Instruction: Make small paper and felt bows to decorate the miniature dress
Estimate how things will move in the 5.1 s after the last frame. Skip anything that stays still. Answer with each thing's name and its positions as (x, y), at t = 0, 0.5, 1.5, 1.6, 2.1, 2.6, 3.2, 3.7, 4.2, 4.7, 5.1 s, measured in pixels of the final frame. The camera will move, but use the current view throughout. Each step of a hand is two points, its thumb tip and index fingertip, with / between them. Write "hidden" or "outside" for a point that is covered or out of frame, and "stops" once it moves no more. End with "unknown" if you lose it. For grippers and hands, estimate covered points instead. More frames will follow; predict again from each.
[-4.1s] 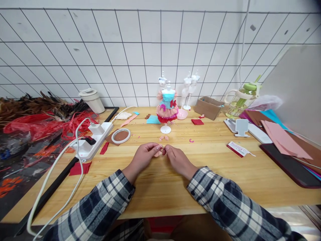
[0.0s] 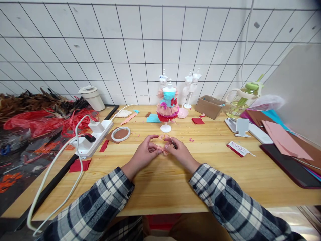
pink paper bow: (164, 149) (165, 152) (154, 140) (154, 140) (155, 140) (156, 141) (156, 140) (155, 140) (157, 141) (157, 141) (155, 140)
black tweezers: (174, 144) (173, 144) (169, 146) (168, 147) (167, 160) stops
left hand: (164, 151)/(159, 138) (165, 151)/(161, 139) (155, 141)/(155, 143) stops
right hand: (164, 147)/(164, 143) (162, 149)/(167, 148) (166, 145)/(165, 151) (165, 146)/(164, 152) (161, 149)/(161, 156) stops

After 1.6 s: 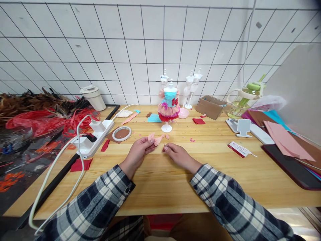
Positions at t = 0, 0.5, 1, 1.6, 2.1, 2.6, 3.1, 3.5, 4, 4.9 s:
black tweezers: (169, 147) (168, 160) stops
right hand: (165, 146)/(164, 152) (161, 149)/(162, 156) stops

